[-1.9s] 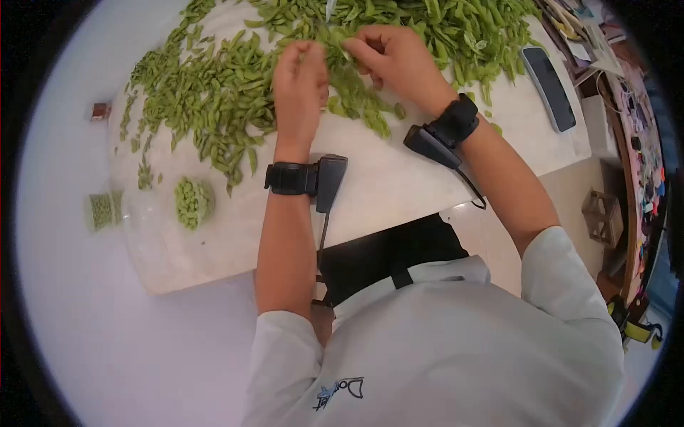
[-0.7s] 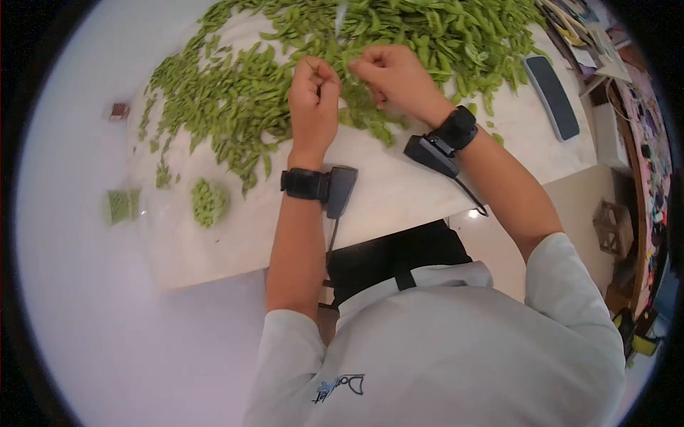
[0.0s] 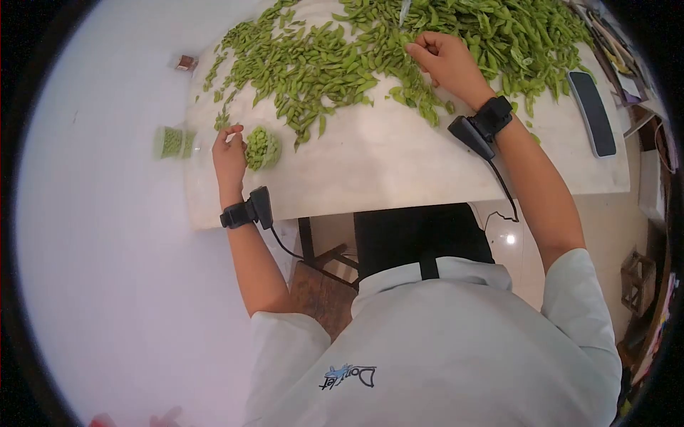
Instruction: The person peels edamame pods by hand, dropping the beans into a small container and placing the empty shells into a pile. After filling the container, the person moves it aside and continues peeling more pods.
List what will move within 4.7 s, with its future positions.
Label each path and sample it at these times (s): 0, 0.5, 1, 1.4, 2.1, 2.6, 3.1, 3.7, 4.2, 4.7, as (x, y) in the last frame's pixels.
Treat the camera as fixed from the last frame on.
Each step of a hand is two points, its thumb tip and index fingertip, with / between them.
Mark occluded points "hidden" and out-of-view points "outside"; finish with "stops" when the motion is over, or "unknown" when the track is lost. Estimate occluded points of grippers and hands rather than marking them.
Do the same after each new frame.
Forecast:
green edamame pod: hidden hidden hidden hidden (411, 39) (398, 37) (399, 44) (401, 52) (398, 45) (399, 44)
left hand: (240, 135)/(243, 131) (240, 132)/(239, 123) (341, 63)/(338, 53) (362, 48)/(356, 39) (401, 34)/(399, 26) (383, 39)/(388, 34) (403, 47)/(401, 43) (401, 56)/(398, 49) (400, 50)/(397, 37) (395, 41)/(399, 45)
right hand: (408, 46)/(421, 58) (424, 37)/(422, 47) (432, 43)/(409, 42) (412, 40)/(408, 43) (420, 31)/(416, 34) (415, 40)/(412, 39) (407, 43)/(413, 52) (408, 48)/(419, 68) (410, 37)/(419, 64) (402, 46)/(406, 67)

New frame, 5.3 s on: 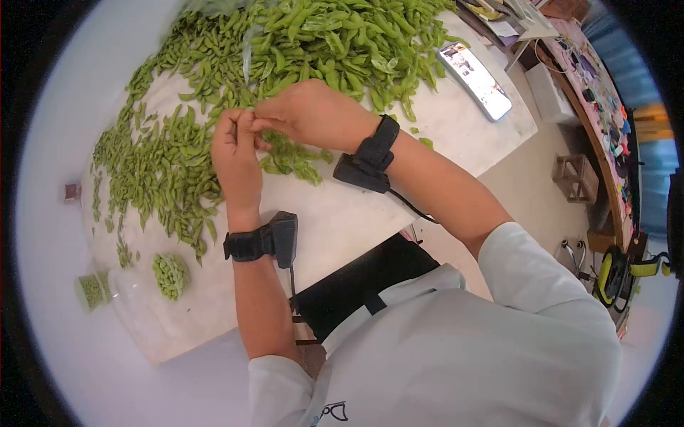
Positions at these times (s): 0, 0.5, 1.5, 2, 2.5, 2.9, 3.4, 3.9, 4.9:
green edamame pod: (252, 113) (256, 113) (253, 121) (256, 117) (261, 112) (262, 120) (258, 130) hidden hidden
left hand: (248, 112)/(258, 119) (251, 118)/(251, 120) (244, 118)/(253, 114) (249, 118)/(256, 112) (261, 124)/(258, 110) (259, 125)/(262, 114) (158, 172)/(161, 173) (150, 287)/(140, 279) (188, 159)/(186, 147)
right hand: (260, 130)/(267, 121) (259, 109)/(271, 112) (256, 130)/(264, 127) (256, 117)/(272, 136) (263, 117)/(277, 128) (263, 123)/(276, 131) (261, 131)/(277, 138) (271, 81)/(269, 76) (267, 108)/(262, 107)

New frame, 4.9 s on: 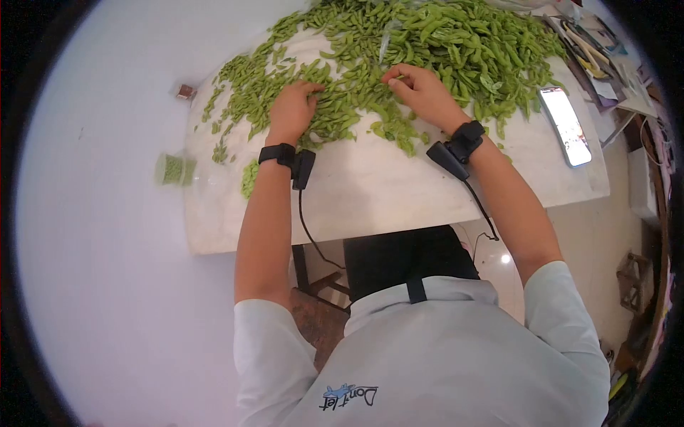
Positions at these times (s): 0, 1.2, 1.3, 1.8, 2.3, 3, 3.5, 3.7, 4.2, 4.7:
left hand: (316, 99)/(317, 90) (383, 85)/(381, 75) (381, 86)/(381, 77) (379, 85)/(379, 79) (373, 76)/(378, 79) (380, 79)/(383, 79) (375, 77)/(383, 80) (378, 77)/(385, 84) (379, 78)/(384, 86) (376, 80)/(378, 89)
right hand: (391, 83)/(388, 82) (387, 78)/(390, 99) (390, 74)/(390, 97) (384, 78)/(391, 101) (385, 81)/(388, 95) (387, 85)/(392, 94) (385, 87)/(389, 91) (384, 87)/(388, 91) (386, 87)/(390, 96) (386, 85)/(390, 97)

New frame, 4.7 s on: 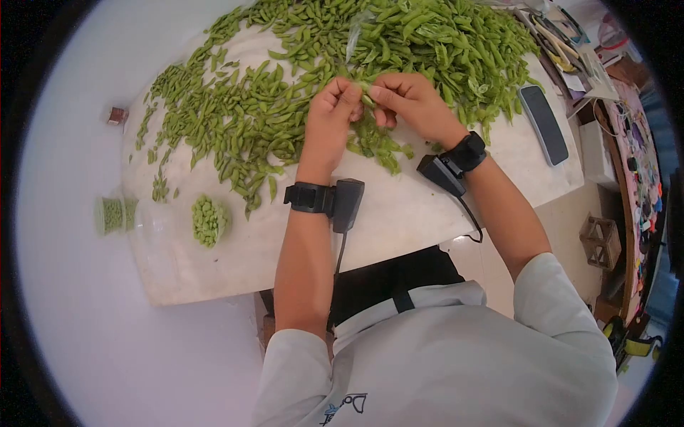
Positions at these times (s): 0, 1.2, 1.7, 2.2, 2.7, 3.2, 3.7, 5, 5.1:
green edamame pod: (367, 94) (371, 76) hidden hidden hidden hidden hidden hidden hidden
left hand: (356, 87)/(357, 97) (362, 90)/(357, 84) (214, 153)/(206, 148) (206, 206)/(195, 205) (274, 232)/(287, 216) (267, 241)/(281, 255) (259, 216)/(267, 237) (275, 167)/(271, 196) (278, 165)/(274, 195)
right hand: (372, 93)/(375, 108) (377, 80)/(381, 94) (388, 71)/(374, 63) (428, 98)/(412, 98) (433, 151)/(414, 148) (432, 169)/(421, 185) (434, 159)/(410, 166) (418, 129)/(403, 143) (414, 131)/(402, 148)

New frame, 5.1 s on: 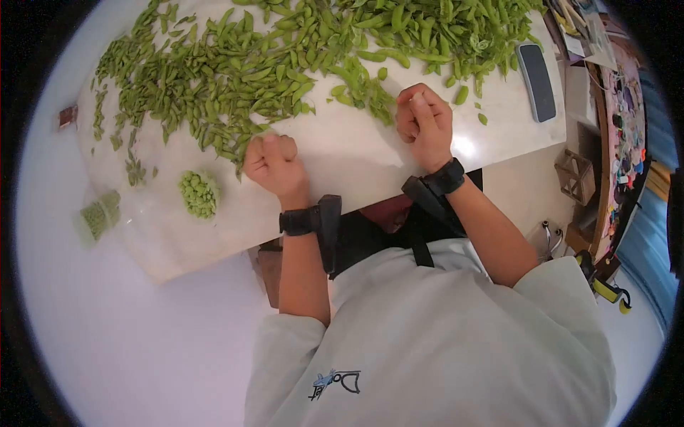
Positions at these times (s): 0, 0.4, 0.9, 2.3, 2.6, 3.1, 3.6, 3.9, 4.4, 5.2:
green edamame pod: hidden hidden hidden hidden (379, 69) (357, 90) (359, 95) (370, 99) (351, 88) (373, 60)
left hand: (269, 132)/(270, 163) (292, 137)/(289, 170) (259, 147)/(273, 160) (341, 75)/(343, 72) (360, 59)/(359, 60) (332, 71)/(338, 83) (341, 86)/(344, 90) (368, 92)/(373, 96) (340, 80)/(351, 78) (343, 82)/(341, 72)
right hand: (415, 94)/(399, 107) (398, 96)/(398, 118) (447, 85)/(440, 107) (379, 77)/(382, 68) (386, 74)/(386, 67) (377, 94)/(372, 83) (367, 98)/(367, 98) (377, 102)/(385, 102) (363, 91)/(373, 83) (385, 60)/(385, 59)

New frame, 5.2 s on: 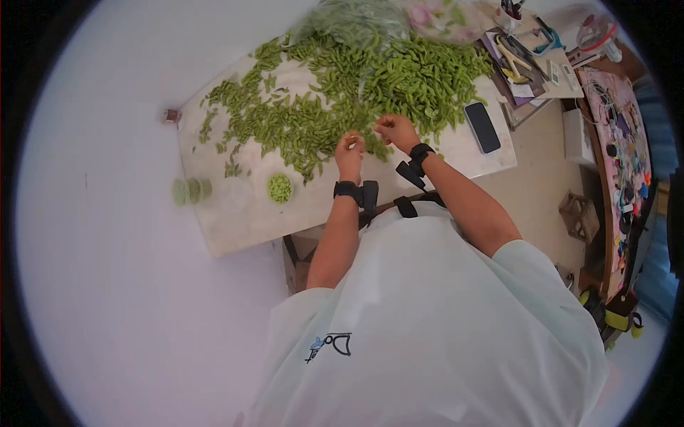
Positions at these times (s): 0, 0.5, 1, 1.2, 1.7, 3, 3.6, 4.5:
left hand: (359, 137)/(359, 133) (369, 128)/(373, 132) (370, 133)/(374, 135) (366, 134)/(371, 136) (349, 136)/(355, 134) (367, 136)/(367, 135) (370, 134)/(370, 133) (354, 126)/(360, 127)
right hand: (376, 128)/(378, 127) (377, 130)/(378, 129) (372, 131)/(368, 130) (374, 129)/(371, 132) (388, 116)/(392, 109) (375, 133)/(374, 136) (378, 131)/(378, 135) (368, 129)/(370, 130)

